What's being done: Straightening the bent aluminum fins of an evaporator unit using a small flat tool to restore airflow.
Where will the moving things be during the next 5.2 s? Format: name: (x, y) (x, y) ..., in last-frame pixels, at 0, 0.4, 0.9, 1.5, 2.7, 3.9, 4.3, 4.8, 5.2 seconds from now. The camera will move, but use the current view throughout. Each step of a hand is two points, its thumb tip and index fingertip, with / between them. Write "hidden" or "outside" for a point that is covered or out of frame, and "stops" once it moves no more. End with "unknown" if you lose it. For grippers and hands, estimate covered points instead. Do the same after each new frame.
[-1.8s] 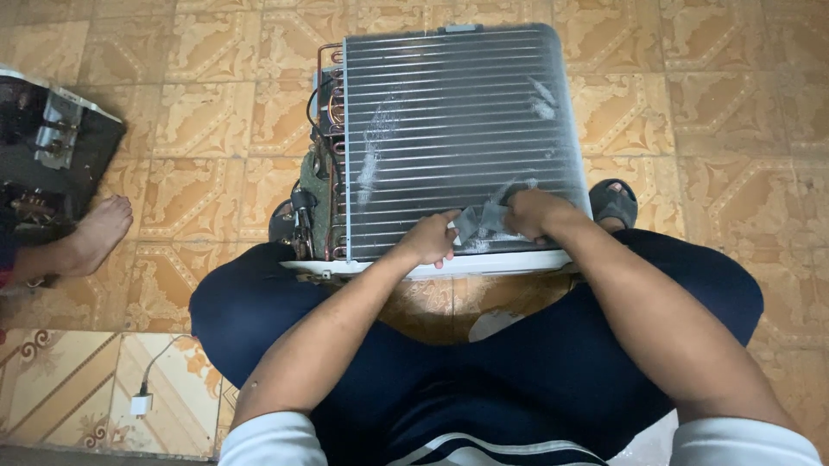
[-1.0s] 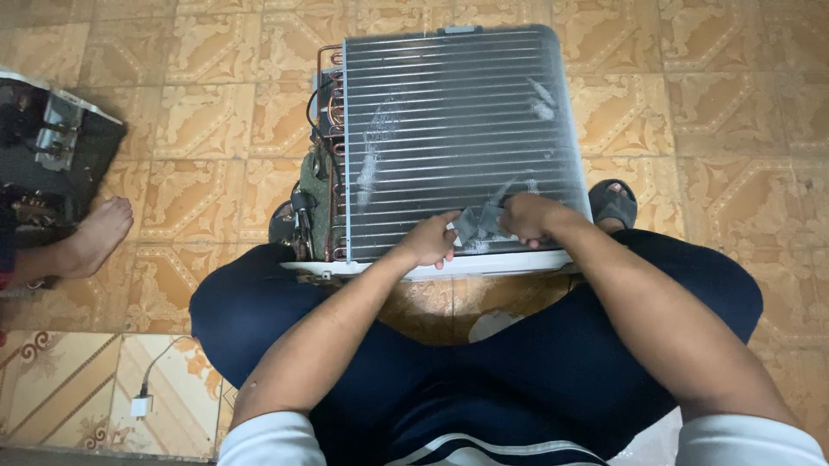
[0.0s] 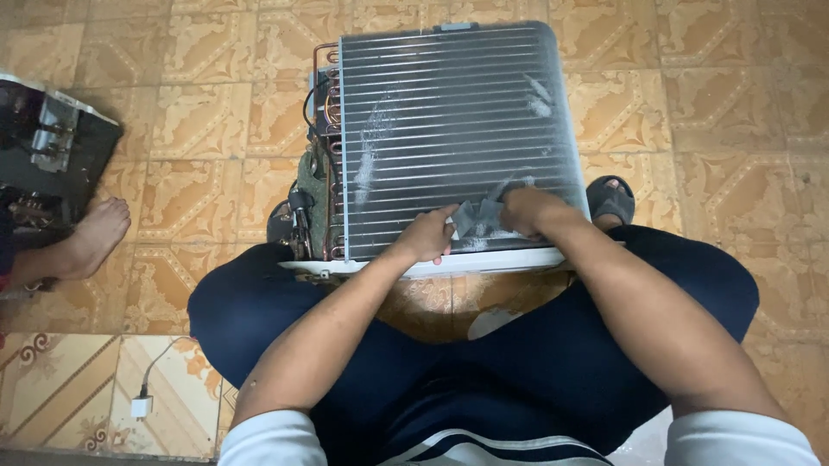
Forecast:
right hand: (509, 216)/(515, 220) (508, 212)/(513, 217) (507, 213)/(513, 219) (510, 228)/(519, 227) (501, 221)/(506, 236) (494, 216)/(504, 223) (505, 219)/(512, 230) (501, 219)/(504, 227) (510, 214)/(516, 225)

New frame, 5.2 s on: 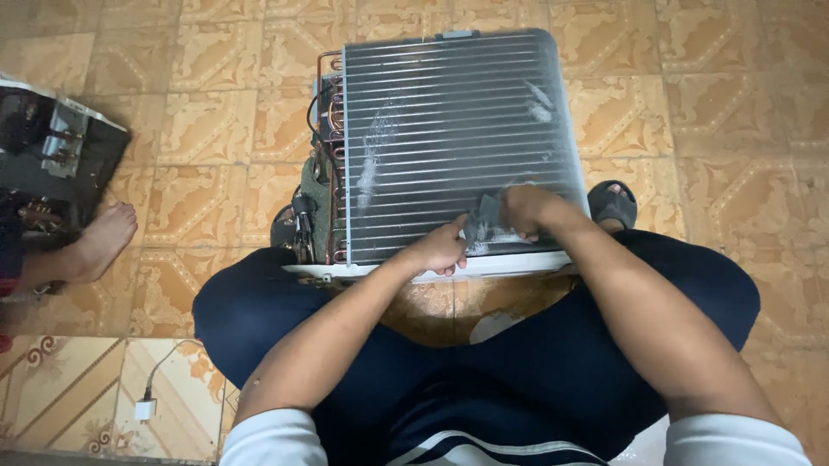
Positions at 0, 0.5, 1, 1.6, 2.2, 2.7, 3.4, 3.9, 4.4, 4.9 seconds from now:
right hand: (512, 219)/(518, 230) (508, 229)/(511, 239) (514, 241)/(517, 240) (514, 247)/(521, 240) (513, 238)/(517, 242) (513, 236)/(516, 240) (507, 230)/(514, 241) (505, 229)/(512, 240) (505, 226)/(512, 236) (512, 234)/(517, 234)

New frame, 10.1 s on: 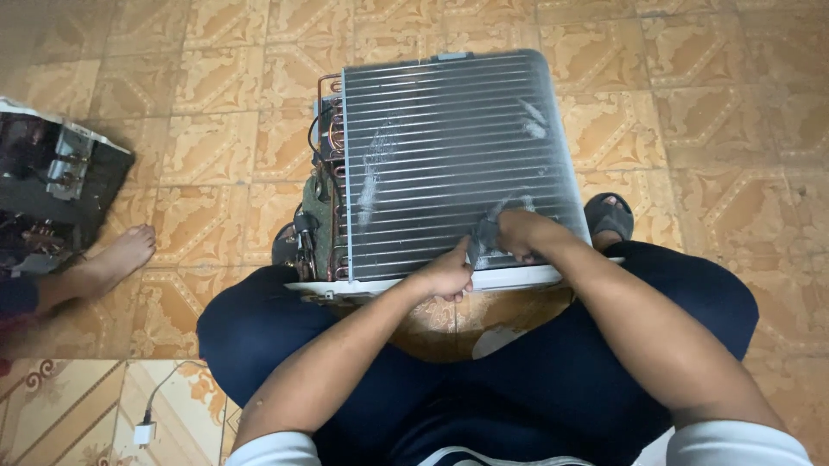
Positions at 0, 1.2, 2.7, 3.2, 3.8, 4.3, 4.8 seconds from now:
small flat grey fin tool with a white edge: (473, 252) (468, 252) (420, 176) (463, 242) stops
left hand: (469, 266)/(464, 241) (459, 268)/(463, 247) (410, 196)/(412, 167) (452, 254)/(456, 234) (454, 259)/(454, 245) stops

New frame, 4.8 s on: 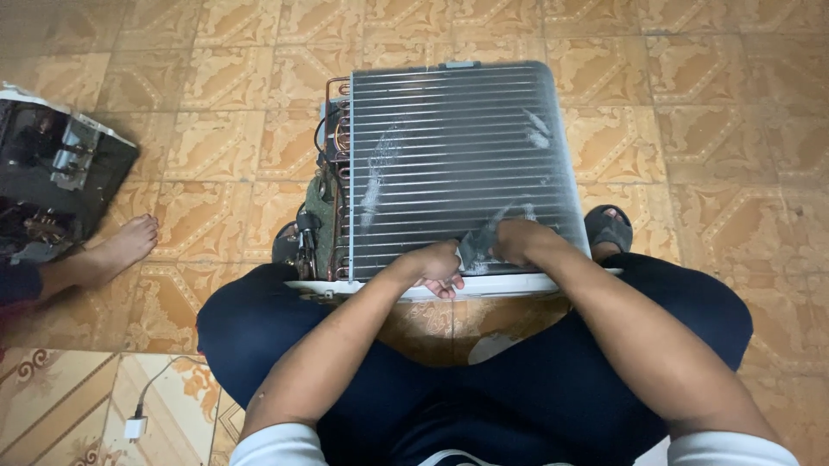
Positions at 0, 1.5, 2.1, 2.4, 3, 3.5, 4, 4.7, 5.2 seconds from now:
right hand: (497, 255)/(506, 256) (504, 239)/(508, 248) (502, 248)/(507, 256) (499, 250)/(506, 256) (499, 249)/(505, 255) (506, 250)/(507, 258) (499, 244)/(511, 254) (497, 247)/(505, 256) (508, 253)/(508, 253)

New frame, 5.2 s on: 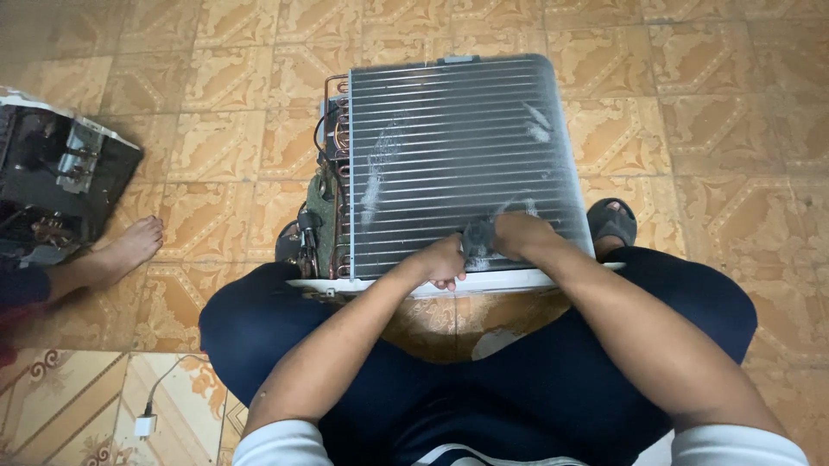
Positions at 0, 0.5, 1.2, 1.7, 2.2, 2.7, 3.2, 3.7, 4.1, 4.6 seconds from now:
left hand: (459, 259)/(459, 246) (461, 257)/(460, 242) (463, 258)/(461, 244) (463, 255)/(462, 241) (459, 256)/(460, 243) (460, 257)/(461, 246) (461, 256)/(459, 243) (460, 255)/(459, 243) (461, 254)/(461, 241) (456, 243)/(459, 228)

